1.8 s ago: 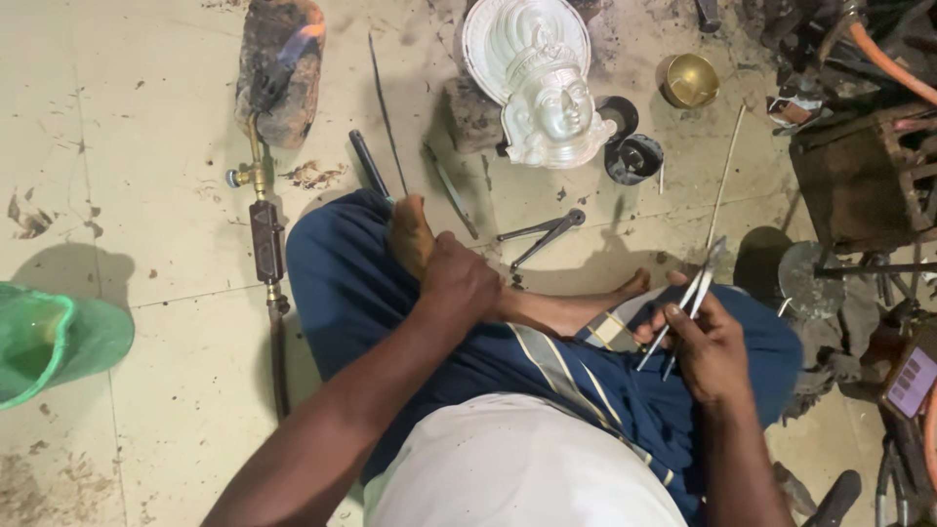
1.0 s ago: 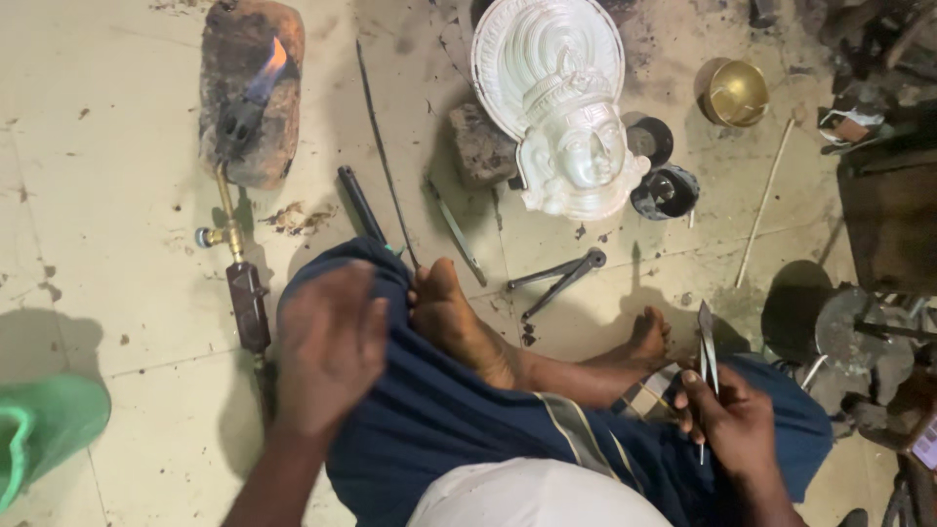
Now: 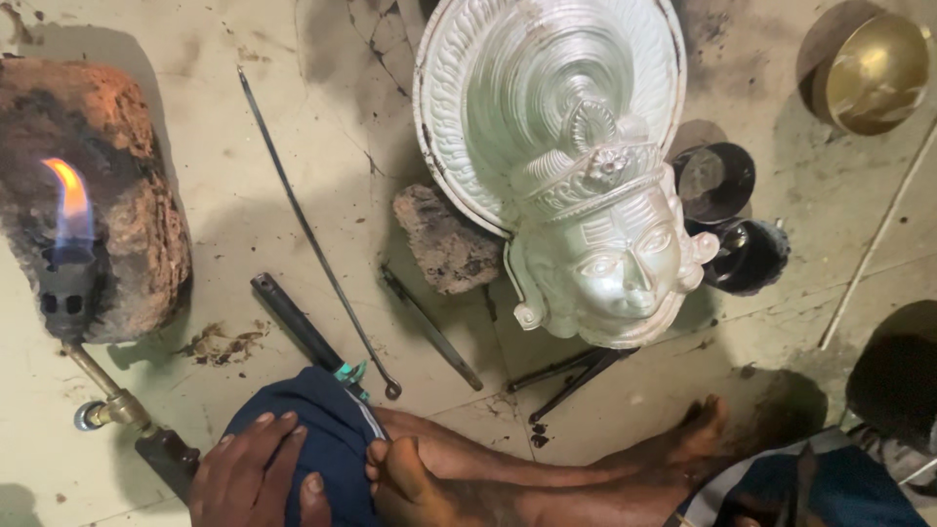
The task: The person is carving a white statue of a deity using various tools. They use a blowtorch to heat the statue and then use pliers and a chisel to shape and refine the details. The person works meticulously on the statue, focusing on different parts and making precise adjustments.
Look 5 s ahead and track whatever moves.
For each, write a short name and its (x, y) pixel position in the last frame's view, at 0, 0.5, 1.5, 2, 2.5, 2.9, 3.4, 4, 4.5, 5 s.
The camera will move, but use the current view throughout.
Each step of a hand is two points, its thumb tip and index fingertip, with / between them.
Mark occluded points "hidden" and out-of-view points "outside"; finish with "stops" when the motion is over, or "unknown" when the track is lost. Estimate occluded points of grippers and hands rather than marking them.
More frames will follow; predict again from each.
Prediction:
long metal pliers: (802, 483) (844, 520) outside outside (720, 408) (721, 391) (718, 370) outside stops
flat steel tweezers: (432, 326) (432, 326) (432, 326) (432, 326) (432, 326) (432, 326) (432, 326) (442, 335) (581, 433) (650, 380)
left hand: (308, 476)/(299, 434) (302, 471)/(294, 423) (308, 456)/(289, 416) (308, 456)/(287, 420) (310, 444)/(284, 407) (306, 443)/(284, 407) (311, 442)/(285, 406) (315, 449)/(286, 413) (319, 446)/(290, 411) (318, 452)/(290, 419)
right hand: (380, 446)/(355, 439) (374, 447)/(344, 453) (732, 481)/(732, 463) (716, 482)/(699, 463) (694, 352)/(711, 314) (705, 333)/(716, 289) (698, 325)/(717, 293) (480, 362)/(480, 337) (625, 460)/(629, 432) (695, 428)/(680, 381)

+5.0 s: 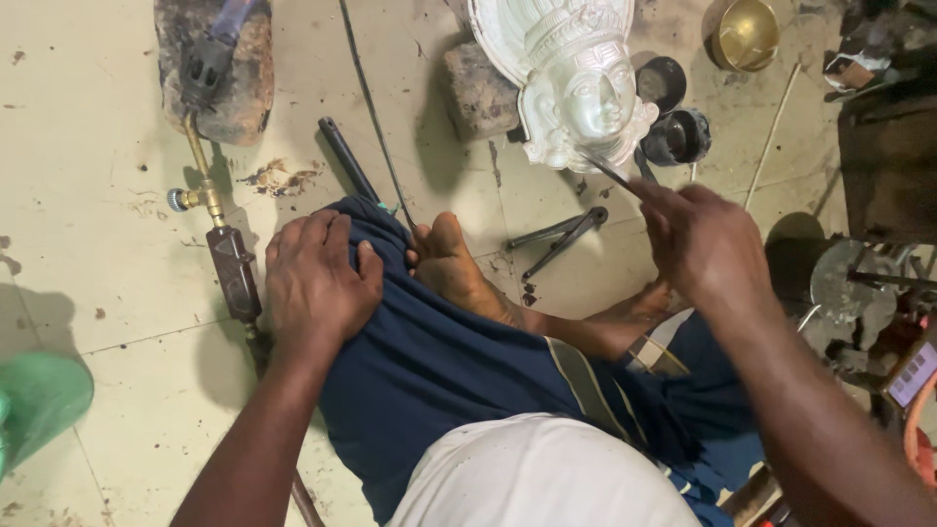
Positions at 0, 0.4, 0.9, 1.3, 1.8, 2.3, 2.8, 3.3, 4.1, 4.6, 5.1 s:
silver-white deity face statue: (565, 70) (565, 70) (565, 70) (565, 70) (565, 70) (565, 70) (565, 70) (565, 70) (562, 42) (594, 34) outside
long metal pliers: (646, 168) (646, 168) (646, 168) (646, 168) (646, 168) (653, 189) (646, 242) (484, 120) (453, 48) (531, 65) (736, 32)
flat steel tweezers: (615, 176) (541, 130) (531, 130) (537, 146) (536, 228) (534, 209) stops
right hand: (645, 211)/(634, 182) (584, 129)/(594, 144) (562, 127)/(582, 147) (587, 168)/(570, 144) (577, 261)/(573, 235) (645, 216)/(650, 194) (621, 275)/(613, 259) (474, 171)/(471, 150) (431, 86)/(432, 84) (516, 135)/(508, 121) (721, 111)/(694, 103)

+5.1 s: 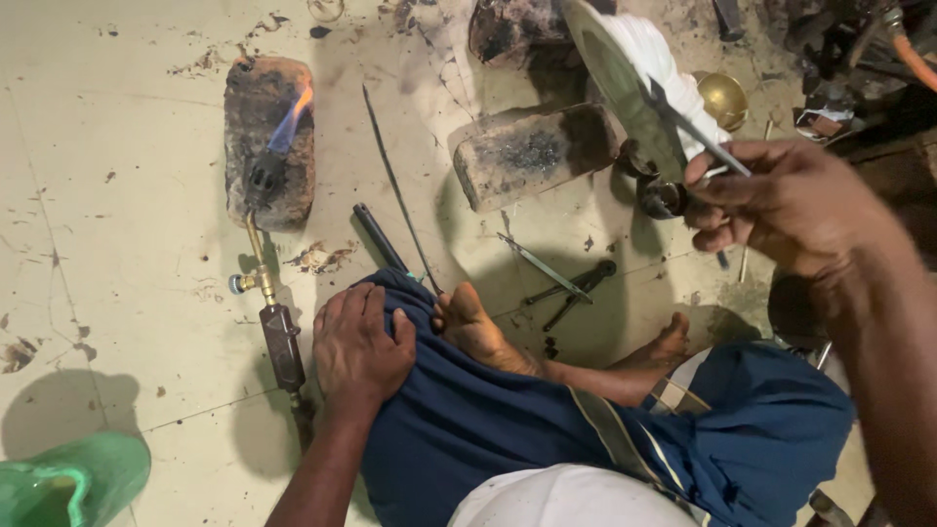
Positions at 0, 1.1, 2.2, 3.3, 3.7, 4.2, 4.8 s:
silver-white deity face statue: (644, 85) (498, 132) stops
long metal pliers: (700, 136) (535, 243) (627, 106) (613, 111) stops
right hand: (704, 182)/(680, 176) (553, 284)/(547, 269) (647, 144)/(690, 148) (645, 140)/(658, 113) (656, 147)/(661, 121) (671, 155)/(669, 125) (648, 146)/(660, 128)

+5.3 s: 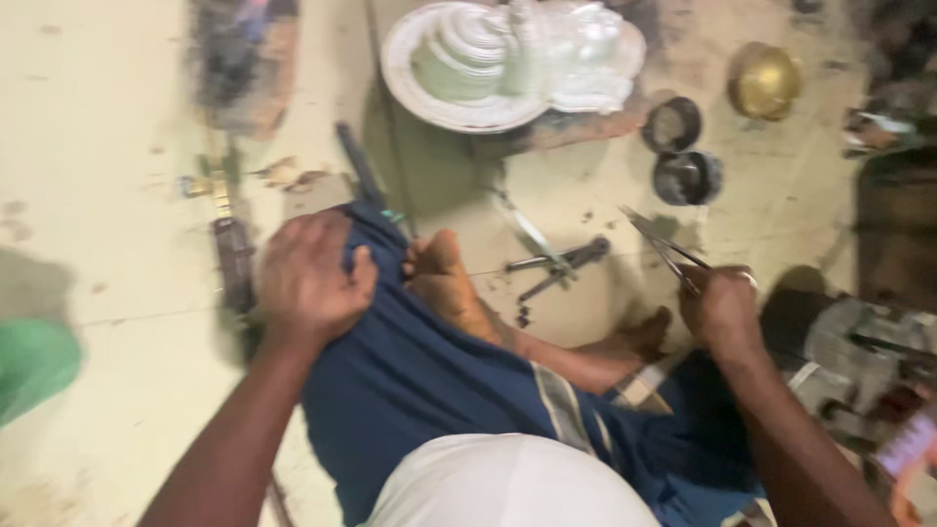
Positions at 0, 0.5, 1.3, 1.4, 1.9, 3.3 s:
flat steel tweezers: (534, 234) (534, 234) (743, 212) (709, 186) (703, 184) (727, 157)
left hand: (361, 249)/(343, 221) (351, 247)/(336, 220) (335, 246)/(326, 221) (328, 248)/(321, 221) (328, 246)/(324, 222) (343, 244)/(333, 217)
right hand: (687, 283)/(681, 265) (609, 271)/(608, 242) (736, 222)/(731, 209) (735, 208)/(727, 200) (714, 200)/(708, 205) (750, 183)/(755, 172)

